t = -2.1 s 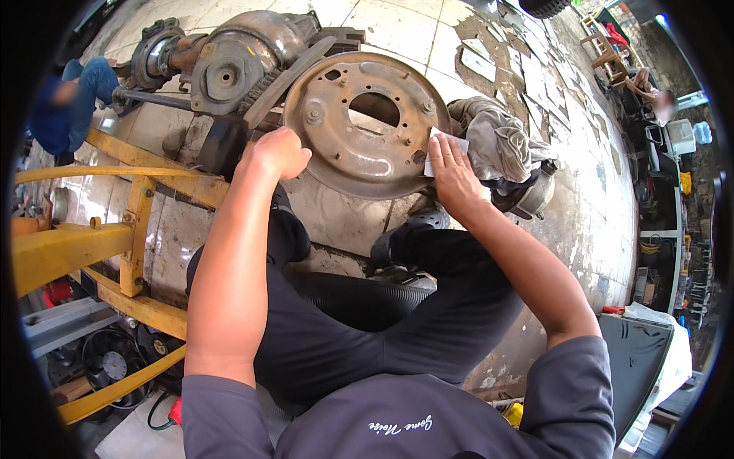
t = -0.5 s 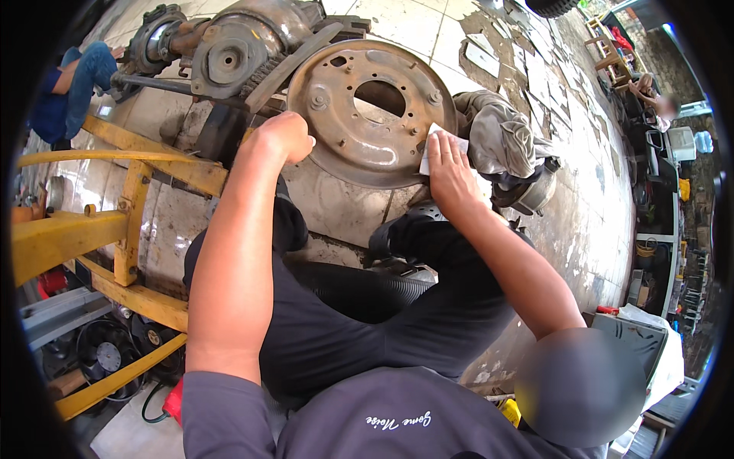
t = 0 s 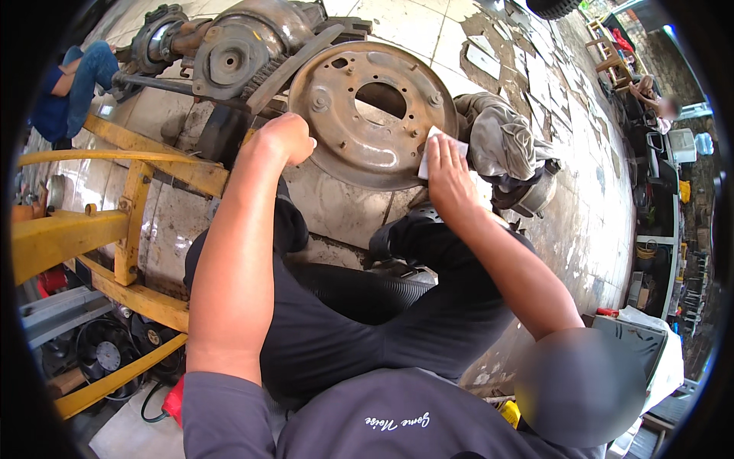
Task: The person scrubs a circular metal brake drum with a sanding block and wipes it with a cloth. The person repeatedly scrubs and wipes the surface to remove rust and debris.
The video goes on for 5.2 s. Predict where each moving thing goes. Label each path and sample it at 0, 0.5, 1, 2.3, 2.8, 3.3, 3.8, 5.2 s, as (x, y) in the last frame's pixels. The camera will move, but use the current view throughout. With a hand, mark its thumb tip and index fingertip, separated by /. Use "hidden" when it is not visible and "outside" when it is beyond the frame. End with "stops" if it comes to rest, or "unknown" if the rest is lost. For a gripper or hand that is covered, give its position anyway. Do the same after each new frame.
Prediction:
white folded sandpaper: (442, 151) (432, 162) (424, 173) (455, 141) (440, 154) (452, 146) (444, 143) (446, 155)
right hand: (434, 177)/(432, 144) (427, 186)/(422, 152) (422, 192)/(416, 158) (459, 165)/(459, 129) (442, 178)/(432, 145) (450, 167)/(441, 135) (441, 163)/(433, 133) (446, 176)/(439, 144)

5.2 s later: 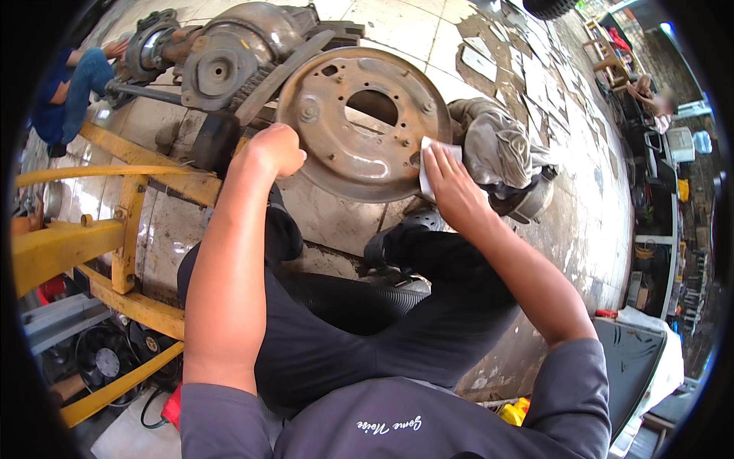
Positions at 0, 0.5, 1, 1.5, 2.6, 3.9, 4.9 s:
white folded sandpaper: (438, 163) (433, 150) (430, 154) (426, 145) (429, 139) (427, 132) (438, 135)
right hand: (438, 184)/(430, 151) (438, 176)/(426, 145) (437, 176)/(422, 141) (436, 168)/(415, 137) (431, 158)/(416, 129) (435, 161)/(413, 128) (433, 171)/(430, 128)

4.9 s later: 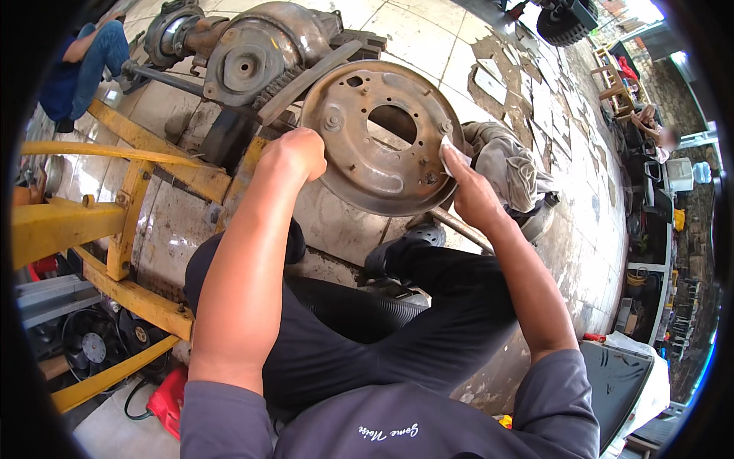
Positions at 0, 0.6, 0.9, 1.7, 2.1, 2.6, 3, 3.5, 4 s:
white folded sandpaper: (453, 156) (457, 140) (441, 151) (436, 147) (441, 154) (447, 165) (457, 165) (449, 171) (450, 173)
right hand: (445, 189)/(446, 149) (458, 174)/(448, 139) (447, 183)/(430, 148) (443, 174)/(426, 145) (445, 181)/(432, 150) (452, 190)/(439, 157) (452, 195)/(444, 160) stops

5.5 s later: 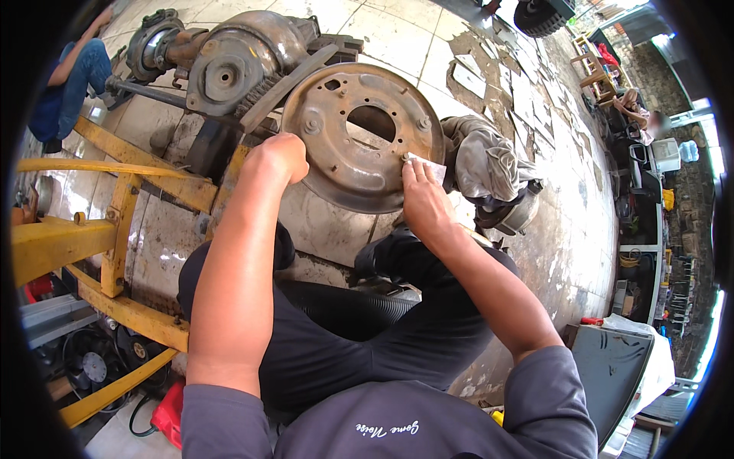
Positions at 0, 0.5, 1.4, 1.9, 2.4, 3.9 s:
white folded sandpaper: (425, 171) (425, 174) (439, 153) (438, 163) (431, 171) (424, 168)
left hand: (305, 168)/(286, 162) (306, 168)/(286, 162) (302, 166)/(288, 163) (290, 167)/(292, 164) (307, 167)/(287, 161) (307, 168)/(286, 161)
right hand: (411, 187)/(412, 162) (416, 192)/(412, 167) (434, 170)/(433, 145) (424, 188)/(429, 156) (415, 191)/(426, 164) (402, 175)/(415, 153)

